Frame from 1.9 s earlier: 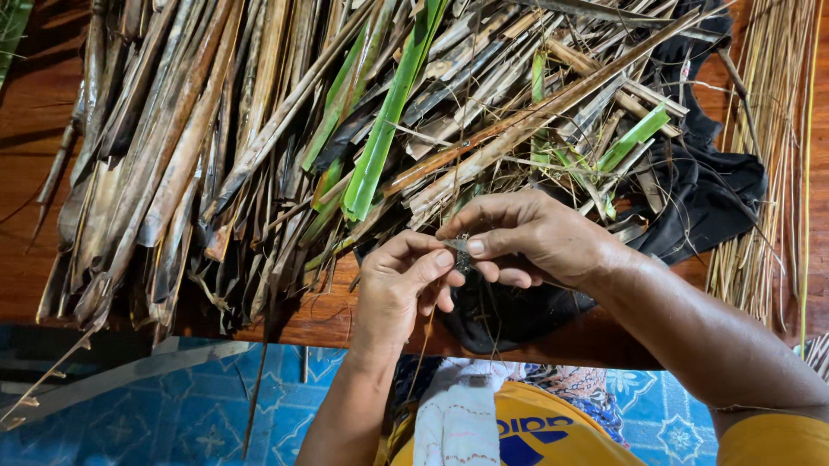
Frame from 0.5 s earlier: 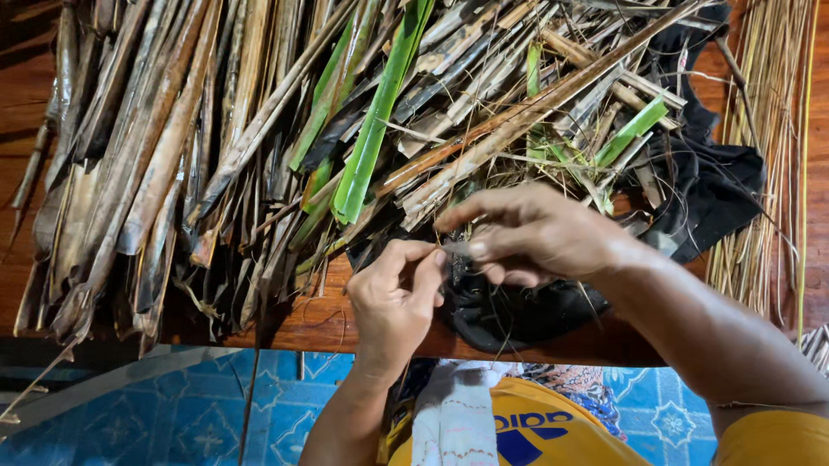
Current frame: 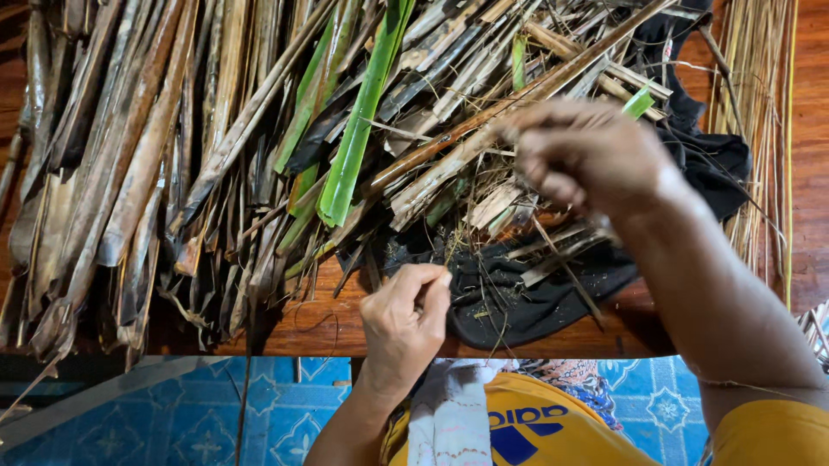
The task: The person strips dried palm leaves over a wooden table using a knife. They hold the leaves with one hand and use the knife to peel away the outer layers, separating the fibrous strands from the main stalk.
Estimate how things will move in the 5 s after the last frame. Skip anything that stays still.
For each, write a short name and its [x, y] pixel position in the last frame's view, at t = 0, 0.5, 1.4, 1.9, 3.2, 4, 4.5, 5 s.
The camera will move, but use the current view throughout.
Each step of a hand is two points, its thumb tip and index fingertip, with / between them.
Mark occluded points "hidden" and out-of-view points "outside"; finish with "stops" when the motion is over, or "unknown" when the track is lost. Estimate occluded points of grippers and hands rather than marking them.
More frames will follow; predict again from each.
small metal knife: [570, 194] [498, 267] [534, 227] [534, 238] [579, 212] [498, 247] [538, 254] [602, 201]
thin dried palm leaf rib: [447, 263] [438, 278] [453, 263] [448, 264] [228, 280] [346, 240] [417, 272] [398, 232]
left hand: [439, 275]/[443, 281] [442, 270]/[448, 271] [441, 285]/[453, 294] [440, 279]/[452, 290] outside [355, 240]/[350, 245] [430, 263]/[416, 271] [344, 286]/[340, 274]
right hand: [521, 139]/[506, 138] [463, 246]/[442, 251] [488, 184]/[476, 199] [480, 197]/[462, 198] [531, 131]/[506, 117] [461, 230]/[428, 193] [485, 217]/[450, 206] [571, 107]/[549, 90]

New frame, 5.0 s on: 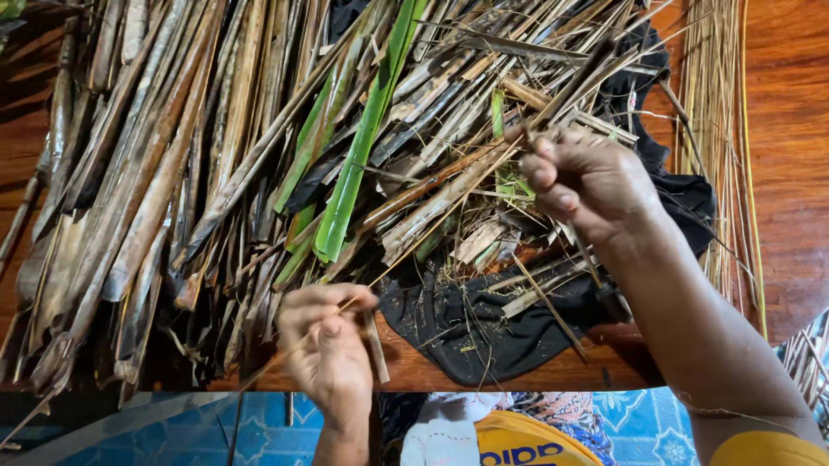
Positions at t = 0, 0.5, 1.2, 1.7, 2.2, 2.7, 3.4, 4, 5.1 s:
small metal knife: [578, 239] [499, 284] [510, 274] [577, 219] [494, 275] [578, 232] [498, 273] [570, 245] [490, 284]
thin dried palm leaf rib: [389, 269] [424, 252] [435, 244] [409, 247] [414, 251] [431, 275] [435, 260] [420, 270] [417, 260]
left hand: [338, 321]/[334, 310] [408, 271]/[398, 244] [421, 258]/[431, 260] [395, 267]/[399, 277] [424, 253]/[429, 260] [422, 292]/[430, 295] [430, 268]/[436, 268] [408, 288]/[413, 298] [406, 263]/[411, 267]
right hand: [544, 156]/[524, 141] [453, 242]/[449, 234] [466, 215]/[450, 205] [539, 134]/[524, 123] [455, 253]/[432, 238] [539, 140]/[530, 124] [454, 241]/[442, 244] [501, 170]/[488, 173] [446, 259]/[426, 244]

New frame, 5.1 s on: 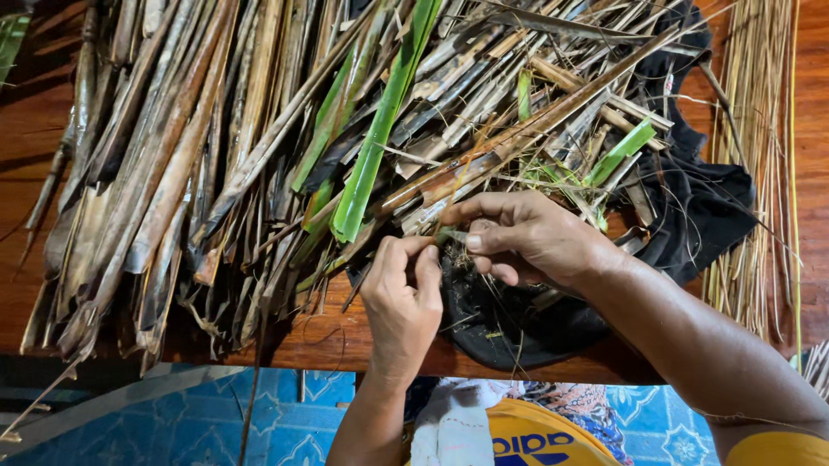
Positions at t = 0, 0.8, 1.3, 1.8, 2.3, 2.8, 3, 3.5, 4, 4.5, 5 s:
small metal knife: [512, 268] [598, 231] [506, 282] [518, 273] [574, 247] [514, 292] [529, 281] [607, 254] [512, 289] [582, 251] [532, 297]
thin dried palm leaf rib: [437, 241] [445, 272] [441, 260] [447, 265] [449, 283] [440, 262] [449, 262] [426, 266] [443, 255] [445, 274] [446, 246]
left hand: [426, 243]/[430, 247] [434, 292]/[444, 297] [437, 267]/[442, 268] [442, 276]/[449, 276] [438, 306]/[443, 314] [429, 272]/[439, 247] [438, 278]/[449, 282] [422, 292]/[432, 291] [435, 265]/[446, 267] [436, 293]/[447, 300] [439, 256]/[441, 262]
right hand: [467, 241]/[446, 224] [547, 138]/[524, 130] [454, 263]/[428, 247] [461, 243]/[449, 242] [512, 173]/[490, 179] [456, 266]/[425, 255] [472, 235]/[463, 239] [540, 164]/[513, 153] [458, 248]/[446, 248] [523, 181]/[512, 180] [460, 250]/[435, 237]

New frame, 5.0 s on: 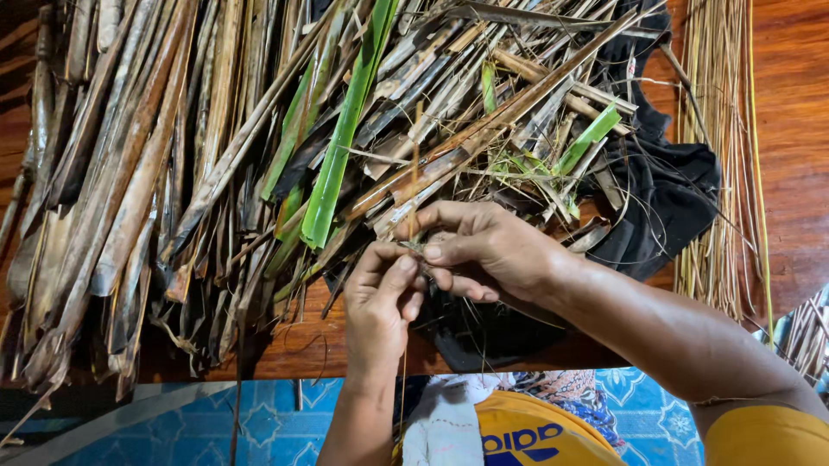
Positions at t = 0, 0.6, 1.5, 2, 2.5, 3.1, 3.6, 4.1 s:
small metal knife: [499, 294] [561, 255] [514, 276] [538, 248] [505, 291] [542, 254] [523, 262] [497, 307]
thin dried palm leaf rib: [413, 249] [406, 247] [405, 249] [420, 273] [409, 260] [403, 265] [418, 270] [411, 266]
left hand: [409, 259]/[411, 265] [408, 269]/[414, 269] [404, 267]/[408, 265] [413, 290]/[419, 287] [404, 278]/[415, 277] [400, 293]/[409, 294] [410, 289]/[422, 291] [403, 280]/[417, 282]
right hand: [425, 252]/[400, 240] [488, 170]/[456, 156] [442, 213]/[422, 203] [474, 159]/[462, 164] [428, 235]/[413, 221] [479, 173]/[447, 166] [459, 192]/[438, 190] [420, 259]/[401, 248]

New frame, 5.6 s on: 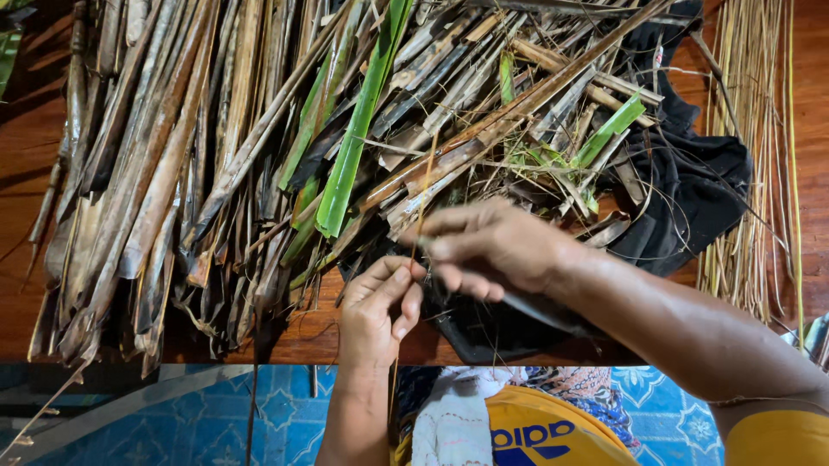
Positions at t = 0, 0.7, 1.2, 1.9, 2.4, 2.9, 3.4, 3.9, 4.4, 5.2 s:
small metal knife: [513, 299] [511, 299] [545, 261] [526, 277] [506, 292] [512, 294] [542, 244] [534, 253] [539, 251] [515, 284]
thin dried palm leaf rib: [414, 252] [413, 255] [419, 250] [428, 240] [428, 237] [417, 242] [420, 244] [421, 240] [427, 237] [412, 231]
left hand: [406, 270]/[422, 270] [403, 275]/[419, 276] [411, 269]/[428, 267] [418, 264]/[430, 266] [414, 262]/[422, 261] [409, 272]/[409, 267] [407, 277]/[406, 273] [407, 270]/[403, 272] [414, 259]/[427, 263] [399, 250]/[406, 255]
right hand: [434, 248]/[415, 248] [435, 250]/[408, 239] [490, 171]/[456, 171] [450, 213]/[435, 219] [431, 244]/[411, 246] [435, 246]/[412, 240] [484, 161]/[461, 159] [472, 181]/[455, 182] [478, 169]/[460, 174] [440, 219]/[428, 213]

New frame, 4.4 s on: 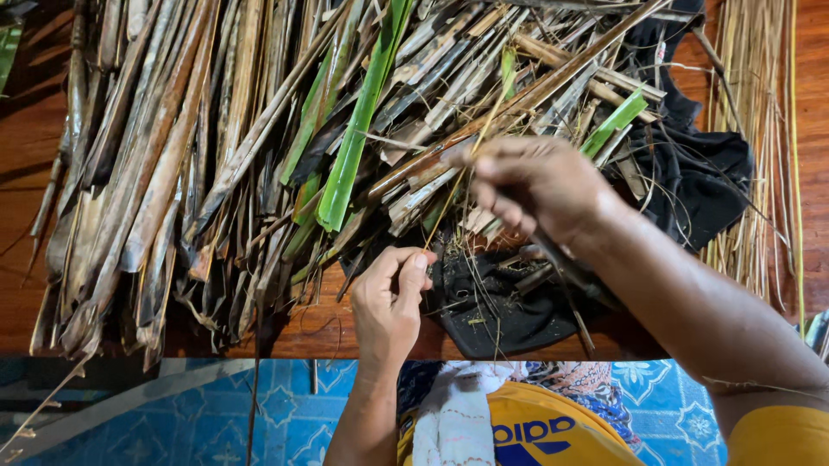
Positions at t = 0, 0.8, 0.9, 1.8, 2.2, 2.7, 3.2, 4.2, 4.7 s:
small metal knife: [547, 246] [523, 279] [502, 287] [518, 277] [525, 260] [530, 249] [535, 250] [561, 221] [525, 265]
thin dried palm leaf rib: [434, 232] [419, 226] [419, 219] [425, 228] [424, 231] [423, 233] [429, 225] stops
left hand: [420, 254]/[433, 259] [406, 245]/[412, 250] [403, 245]/[409, 249] [408, 262]/[413, 268] [404, 268]/[410, 270] [405, 266]/[406, 255] [419, 242]/[426, 244] [411, 247]/[416, 242] [406, 251]/[415, 252]
right hand: [485, 164]/[467, 169] [447, 214]/[435, 208] [431, 245]/[417, 234] [445, 227]/[422, 220] [457, 198]/[438, 196] [469, 179]/[458, 178] [471, 171]/[456, 170] [511, 129]/[497, 124] [460, 200]/[447, 201]

